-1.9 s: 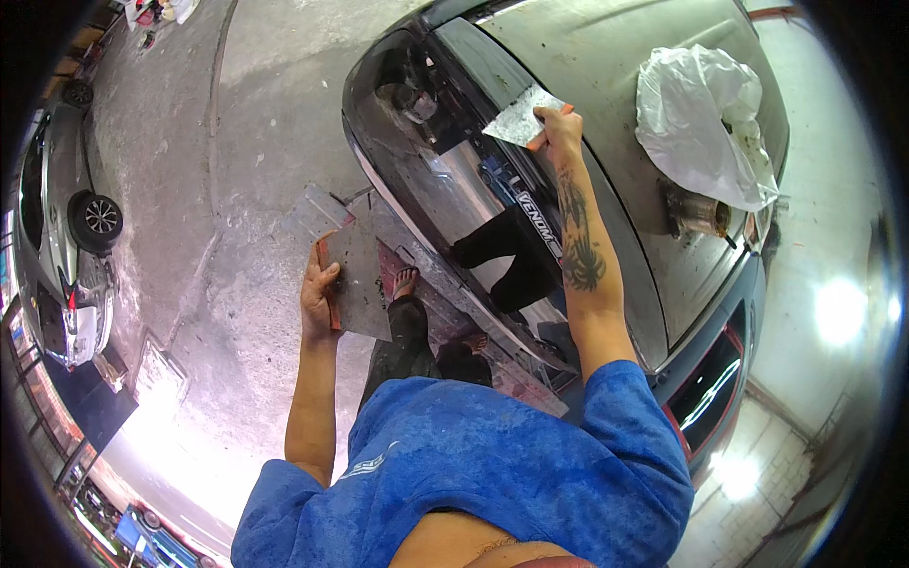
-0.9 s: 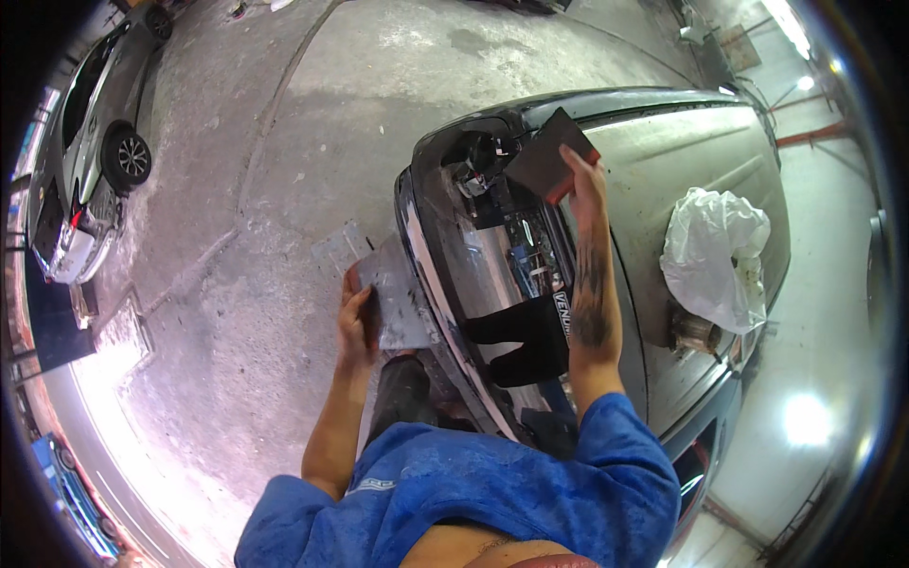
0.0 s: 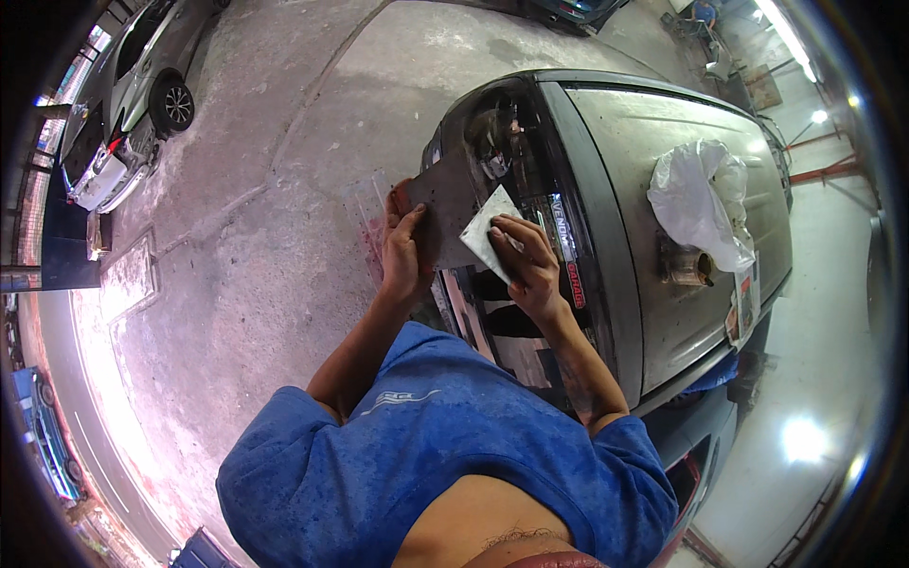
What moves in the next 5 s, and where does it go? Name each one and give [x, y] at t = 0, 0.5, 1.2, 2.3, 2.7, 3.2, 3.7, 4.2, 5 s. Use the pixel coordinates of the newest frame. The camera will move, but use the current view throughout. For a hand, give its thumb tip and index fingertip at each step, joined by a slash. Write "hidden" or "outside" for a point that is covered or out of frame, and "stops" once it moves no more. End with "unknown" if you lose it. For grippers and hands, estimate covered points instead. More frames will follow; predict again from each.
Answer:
stained metal scraper with orange grip: [440, 210] [380, 259] [409, 273] [527, 273] [576, 209] [591, 219] [586, 198] [574, 210] [594, 234]
smooth metal scraper with orange grip: [494, 234] [480, 236] [453, 229] [535, 306] [556, 333] [550, 309] [572, 283] [566, 297] [573, 323]
left hand: [420, 208]/[410, 177] [356, 262]/[360, 226] [374, 281]/[378, 257] [510, 258]/[520, 245] [553, 201]/[554, 192] [571, 214]/[572, 205] [400, 239]/[401, 233] [396, 289]/[401, 294] [381, 298]/[397, 297]
right hand: [501, 260]/[493, 230] [505, 220]/[476, 210] [430, 230]/[403, 242] [536, 270]/[518, 259] [567, 290]/[542, 264] [575, 263]/[558, 261] [582, 241]/[556, 225] [574, 261]/[551, 245] [582, 285]/[567, 270]

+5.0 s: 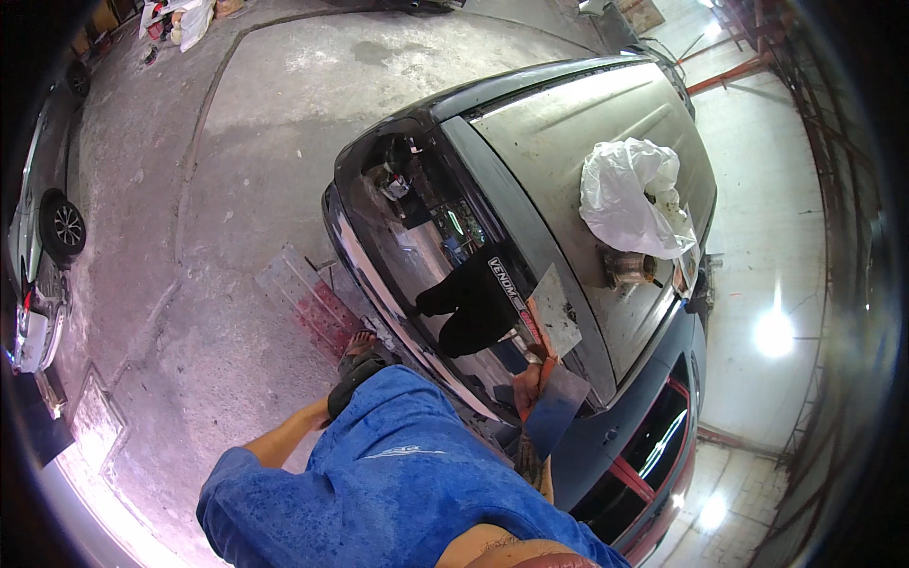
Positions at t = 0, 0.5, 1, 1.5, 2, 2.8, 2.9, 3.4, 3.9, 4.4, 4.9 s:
stained metal scraper with orange grip: [551, 312] [538, 303] [559, 326] [587, 349] [600, 363] [574, 347] [567, 345] [541, 330] [535, 303] [546, 322] [564, 320]
smooth metal scraper with orange grip: [555, 408] [531, 399] [532, 408] [551, 417] [563, 426] [540, 413] [533, 412] [515, 398] [522, 409] [561, 381] [586, 402]
left hand: [366, 424]/[376, 409] [335, 427]/[345, 412] [343, 358]/[348, 350] [359, 374]/[369, 370] [373, 314]/[373, 304] [533, 347]/[542, 341] [532, 343]/[538, 343] [521, 344]/[524, 347] [525, 322]/[533, 317] [535, 341]/[542, 338] [555, 338]/[555, 347]
right hand: [553, 369]/[535, 358] [539, 349]/[511, 337] [555, 363]/[525, 352] [578, 380]/[552, 367] [590, 393]/[566, 381] [562, 378]/[537, 381] [553, 375]/[529, 385] [534, 364]/[510, 381] [547, 375]/[518, 367] [574, 389]/[575, 382] [602, 406]/[599, 399]

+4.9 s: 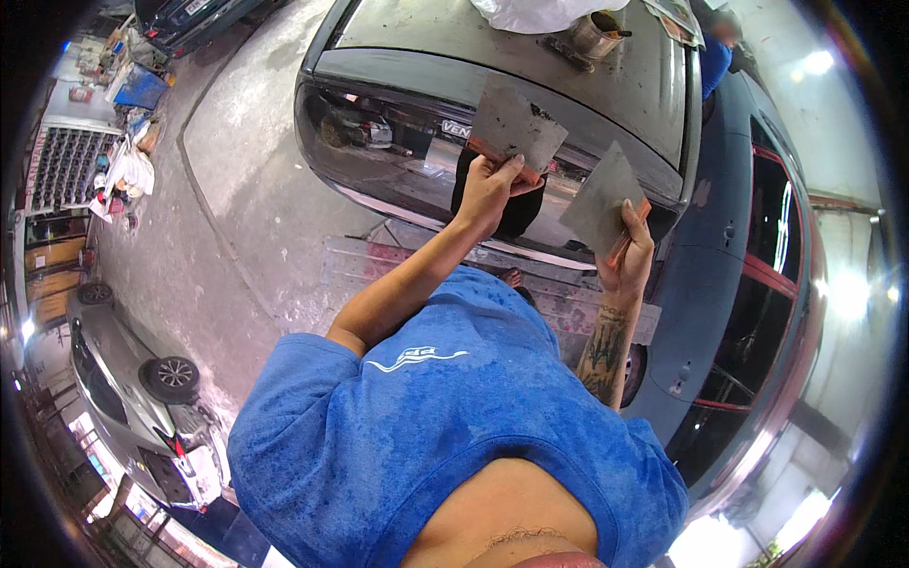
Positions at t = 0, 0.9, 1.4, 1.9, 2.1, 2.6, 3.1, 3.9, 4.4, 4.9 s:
stained metal scraper with orange grip: [516, 131] [594, 176] [602, 174] [584, 152] [577, 148] [549, 132] [583, 134] outside [453, 33] [525, 80]
smooth metal scraper with orange grip: [606, 206] [500, 180] [543, 182] [510, 173] [529, 177] [635, 192] [618, 176] outside outside [574, 86]
left hand: [520, 154]/[529, 164] [579, 188]/[582, 192] [577, 186]/[576, 187] [570, 170]/[569, 171] [561, 160]/[561, 160] [549, 157]/[558, 155] [577, 174]/[580, 170] outside [440, 33]/[455, 44] [529, 91]/[535, 94]
right hand: [628, 201]/[622, 194] [528, 170]/[551, 182] [566, 175]/[555, 163] [535, 158]/[523, 156] [555, 172]/[533, 165] [649, 196]/[648, 188] [630, 182]/[627, 172] outside outside [592, 93]/[590, 93]

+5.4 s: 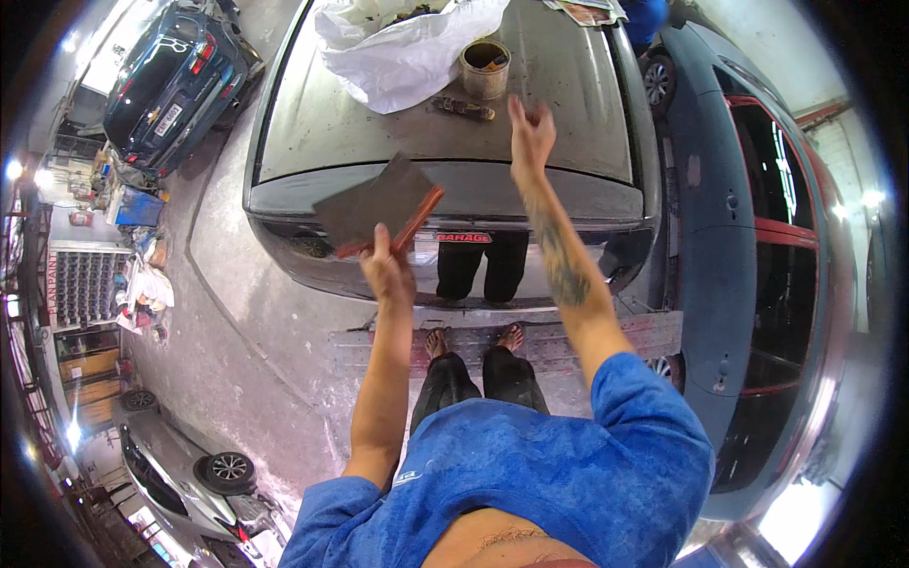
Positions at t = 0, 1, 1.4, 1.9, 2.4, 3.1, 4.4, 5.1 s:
stained metal scraper with orange grip: [352, 220] [354, 331] [363, 329] [373, 318] [380, 321] [378, 327] [378, 336] [379, 335]
smooth metal scraper with orange grip: [401, 199] [386, 317] [394, 317] [410, 312] [415, 315] stops
yellow-handled paintbrush: [496, 61] [565, 67] [657, 205] [650, 245] [642, 247] [653, 252] [649, 244] [640, 241]
left hand: [380, 229]/[378, 229] [367, 343]/[372, 340] [371, 341]/[381, 337] [383, 335]/[393, 332] [386, 338]/[397, 336] [386, 343]/[397, 343] [390, 351]/[398, 347] [390, 350]/[398, 347]
right hand: [508, 97]/[531, 100] [599, 79]/[591, 78] [688, 235]/[680, 229] [665, 274]/[664, 271] [656, 278]/[654, 276] [664, 285]/[661, 278] [668, 275]/[664, 270] [663, 269]/[659, 264]

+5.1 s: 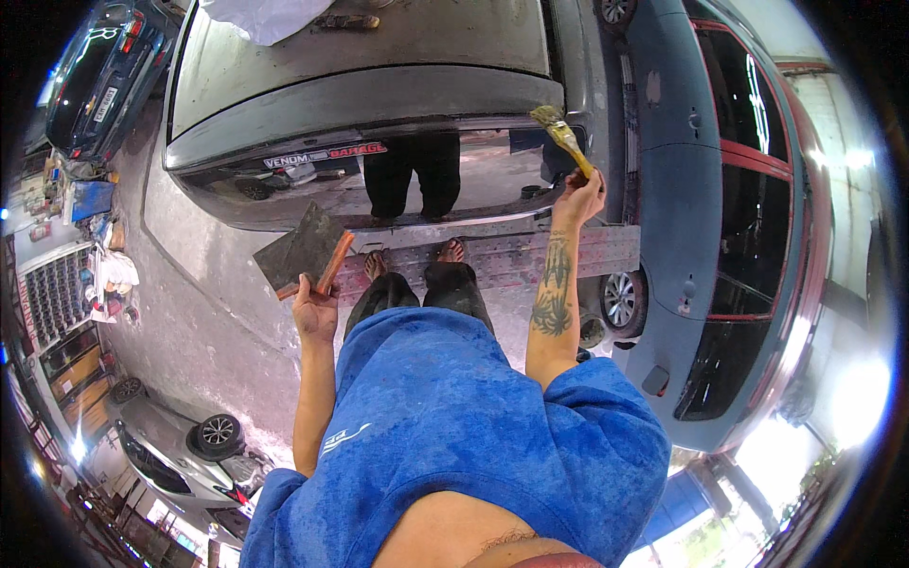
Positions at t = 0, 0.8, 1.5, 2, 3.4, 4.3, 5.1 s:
stained metal scraper with orange grip: [286, 264] [289, 266] [276, 261] [255, 267] [229, 263] [254, 202] [233, 170]
smooth metal scraper with orange grip: [321, 244] [324, 247] [306, 241] [280, 246] [247, 239] [306, 173] [325, 169]
yellow-handled paintbrush: [565, 139] [570, 142] [547, 105] [532, 91] hidden hidden hidden
left hand: [299, 278]/[305, 273] [302, 280]/[308, 277] [290, 273]/[300, 264] [266, 274]/[274, 265] [240, 269]/[246, 260] [278, 219]/[288, 206] [243, 199]/[253, 191]
right hand: [598, 172]/[594, 167] [602, 171]/[594, 169] [582, 142]/[571, 136] [569, 131]/[553, 127] outside [317, 238]/[318, 219] [334, 161]/[344, 142]

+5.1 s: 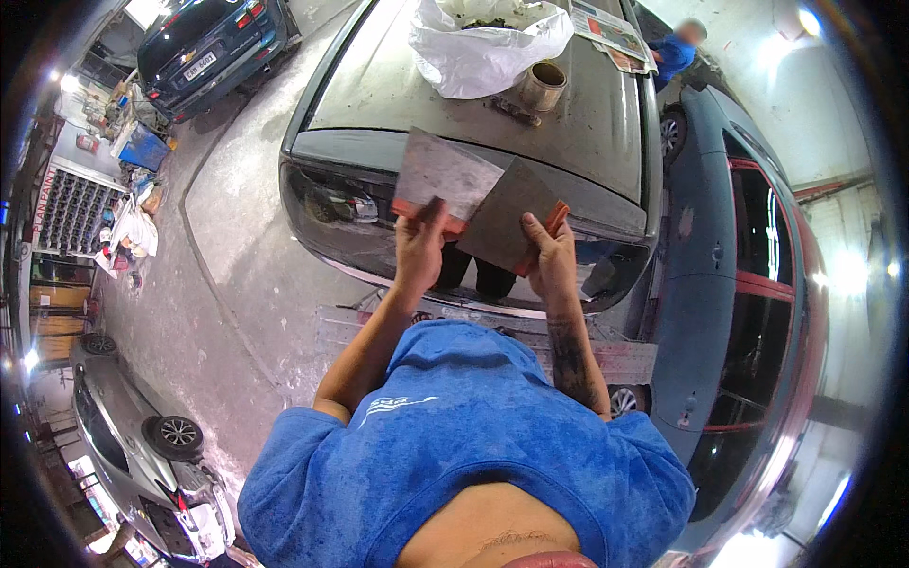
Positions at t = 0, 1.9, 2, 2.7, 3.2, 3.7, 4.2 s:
stained metal scraper with orange grip: [443, 180] [430, 212] [427, 211] [411, 242] [422, 255] [428, 271] [426, 302]
smooth metal scraper with orange grip: [514, 217] [505, 227] [502, 231] [485, 256] [485, 254] [481, 258] [490, 330]
left hand: [444, 208]/[450, 206] [440, 242]/[437, 215] [444, 242]/[438, 215] [381, 257]/[408, 242] [435, 285]/[439, 282] [442, 304]/[447, 293] [413, 308]/[431, 269]
right hand: [532, 214]/[532, 204] [520, 231]/[507, 228] [511, 235]/[501, 234] [500, 245]/[495, 244] [501, 245]/[497, 248] [482, 250]/[480, 242] [502, 361]/[482, 352]

